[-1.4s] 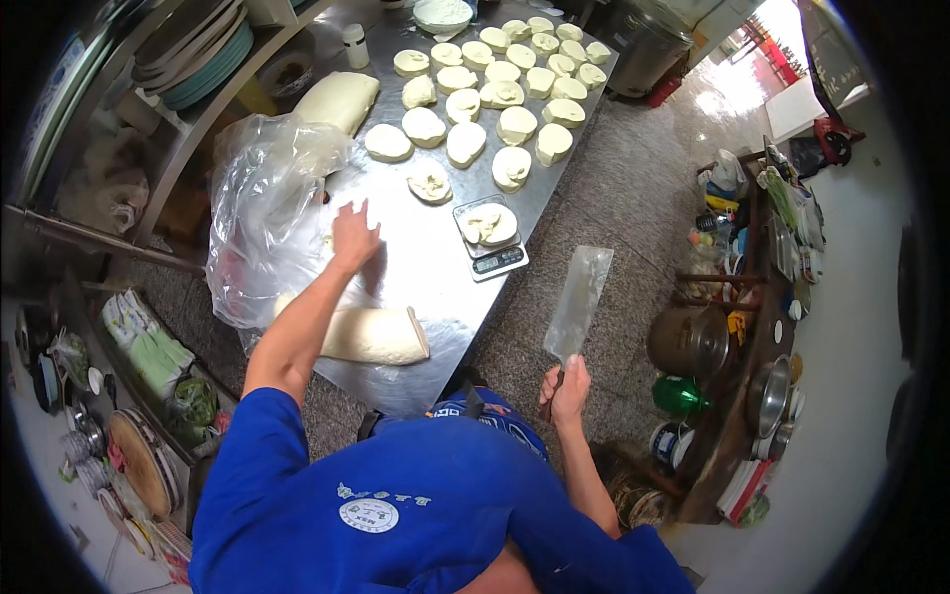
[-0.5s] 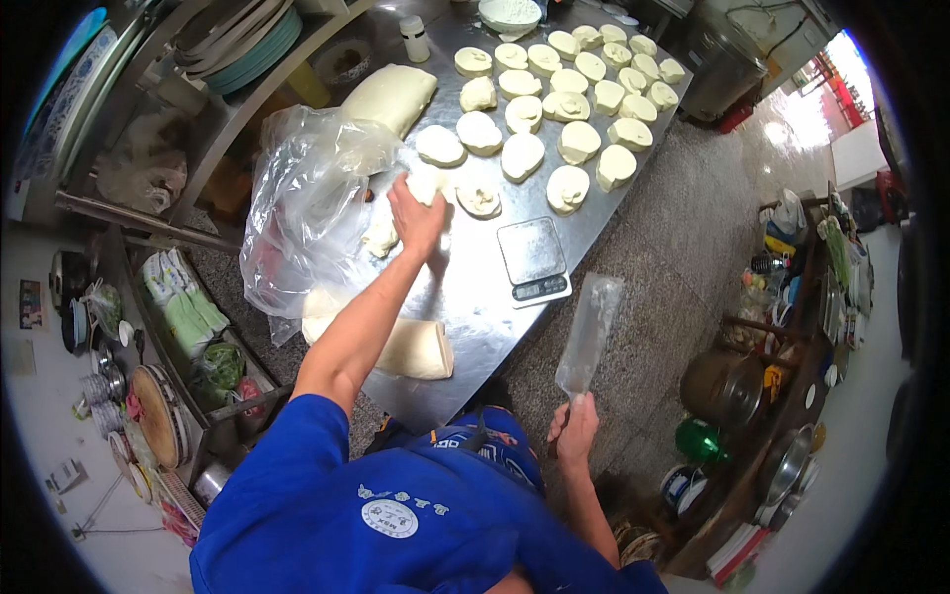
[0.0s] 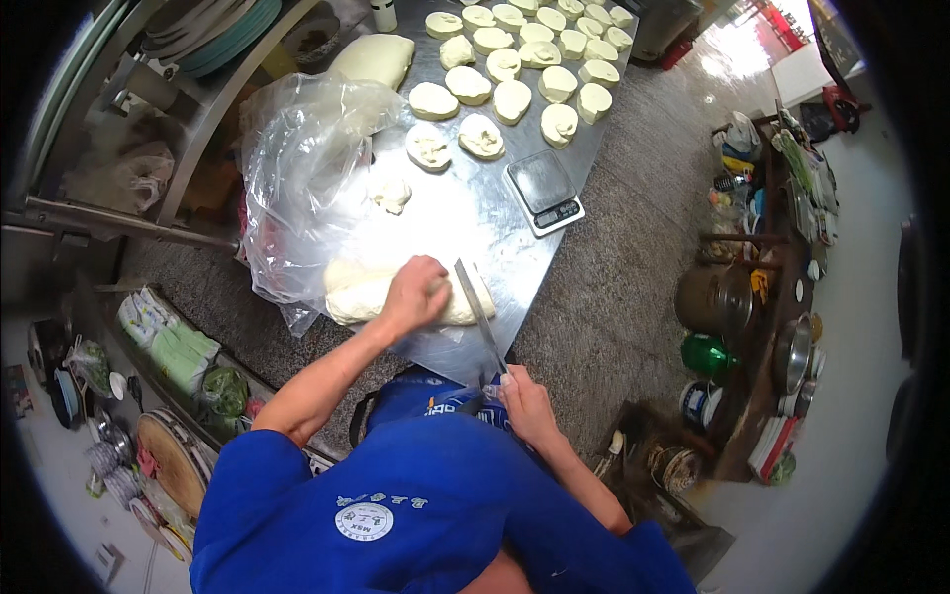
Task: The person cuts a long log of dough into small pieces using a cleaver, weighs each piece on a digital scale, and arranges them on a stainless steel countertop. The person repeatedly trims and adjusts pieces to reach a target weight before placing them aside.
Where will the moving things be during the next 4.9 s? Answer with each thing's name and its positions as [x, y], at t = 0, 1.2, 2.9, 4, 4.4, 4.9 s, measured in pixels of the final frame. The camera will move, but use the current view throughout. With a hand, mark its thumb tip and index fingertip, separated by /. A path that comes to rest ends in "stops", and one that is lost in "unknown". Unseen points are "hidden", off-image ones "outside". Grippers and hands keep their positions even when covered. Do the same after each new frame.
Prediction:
steel cleaver: [479, 315] [466, 306] [591, 261] [533, 230] [512, 200] [574, 221]
thick dough slice: hidden [478, 308] [478, 308] [545, 191] [534, 191] [534, 191]
left hand: [447, 282]/[444, 274] [451, 316]/[458, 303] [403, 202]/[391, 184] [505, 197]/[499, 199] [500, 212]/[496, 211] [428, 208]/[429, 205]
right hand: [508, 376]/[505, 368] [477, 347]/[488, 348] [594, 310]/[586, 320] [547, 274]/[544, 292] [527, 239]/[529, 249] [579, 271]/[570, 287]

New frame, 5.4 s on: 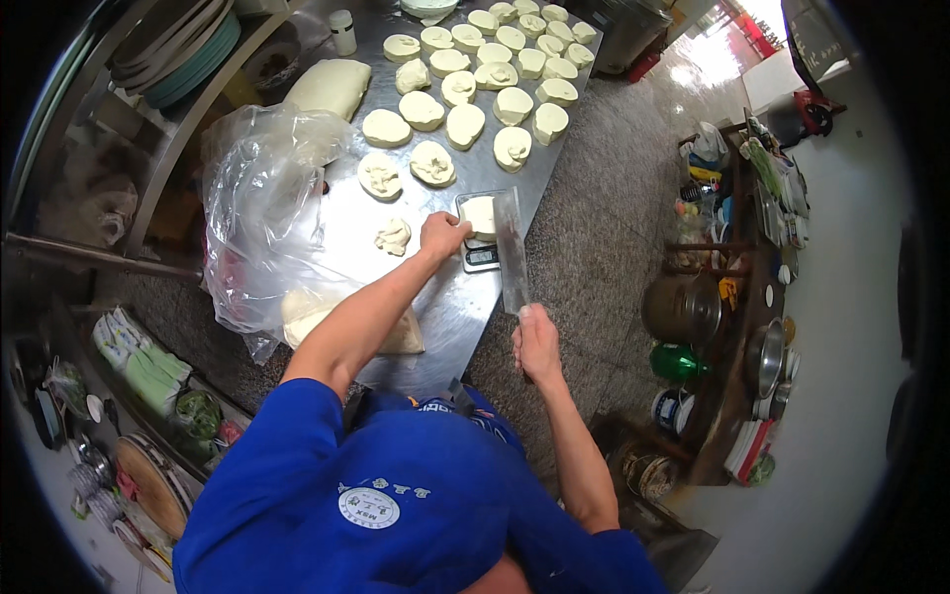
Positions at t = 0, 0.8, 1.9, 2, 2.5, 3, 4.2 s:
steel cleaver: [512, 255] [469, 227] [605, 359] [612, 374] [567, 449] [617, 398] [726, 257]
left hand: [466, 227]/[456, 228] [454, 249]/[448, 251] [444, 259]/[430, 231] [449, 264]/[436, 235] [511, 234]/[501, 213] [529, 283]/[526, 267] [633, 256]/[629, 258]
right hand: [525, 308]/[519, 322] [497, 267]/[502, 275] [594, 394]/[584, 403] [601, 400]/[591, 406] [555, 442]/[556, 449] [607, 397]/[607, 405] [725, 258]/[726, 262]

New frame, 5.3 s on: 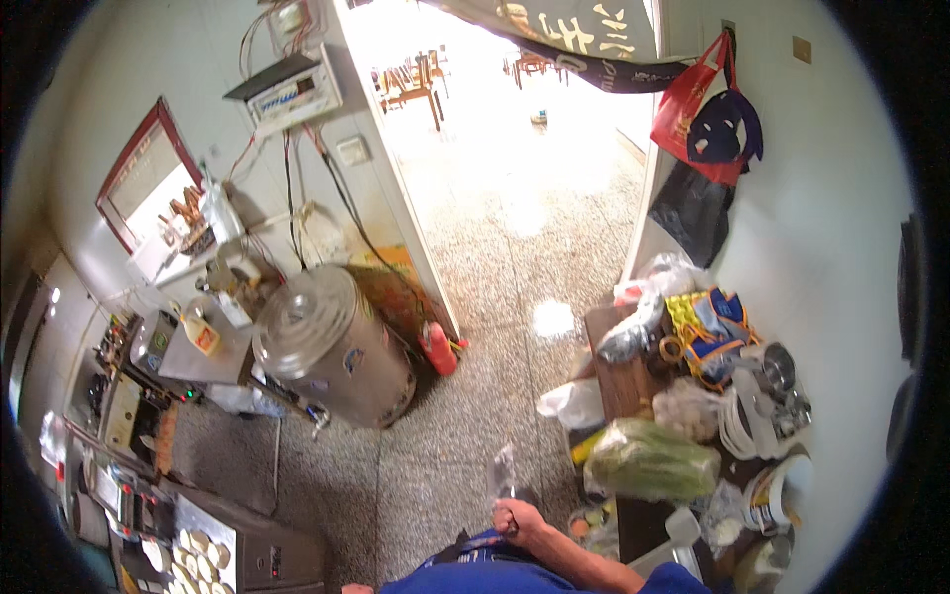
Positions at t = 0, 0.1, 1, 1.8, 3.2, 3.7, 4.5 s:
steel cleaver: [505, 475] [510, 459] [521, 435] [516, 444] [515, 432] stops
left hand: [367, 581]/[367, 586] [371, 569]/[372, 574] [388, 533]/[393, 539] [401, 552]/[400, 552] [417, 521]/[423, 526] stops
right hand: [496, 503]/[507, 511] [502, 487]/[514, 493] [510, 456]/[523, 460] [509, 468]/[523, 470] [508, 455]/[521, 457] stops

